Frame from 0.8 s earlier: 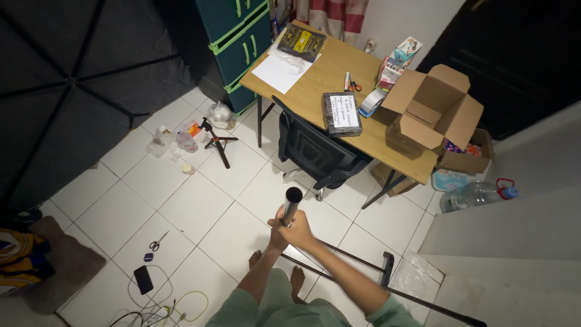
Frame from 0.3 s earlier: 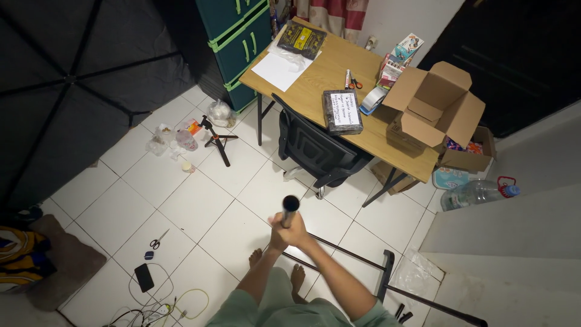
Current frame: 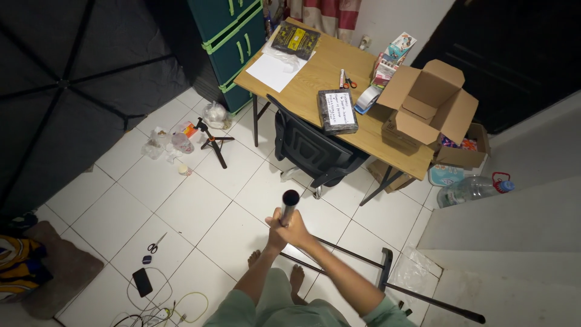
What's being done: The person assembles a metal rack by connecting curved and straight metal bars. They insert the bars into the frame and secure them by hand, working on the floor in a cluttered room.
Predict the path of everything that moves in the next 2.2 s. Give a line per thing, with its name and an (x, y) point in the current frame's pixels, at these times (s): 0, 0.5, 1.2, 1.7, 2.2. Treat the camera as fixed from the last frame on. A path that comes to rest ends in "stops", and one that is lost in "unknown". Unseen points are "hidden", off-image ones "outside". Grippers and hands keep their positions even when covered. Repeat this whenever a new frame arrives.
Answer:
dark metal tube: (285, 216) (283, 226) (287, 223) (294, 227) (293, 220)

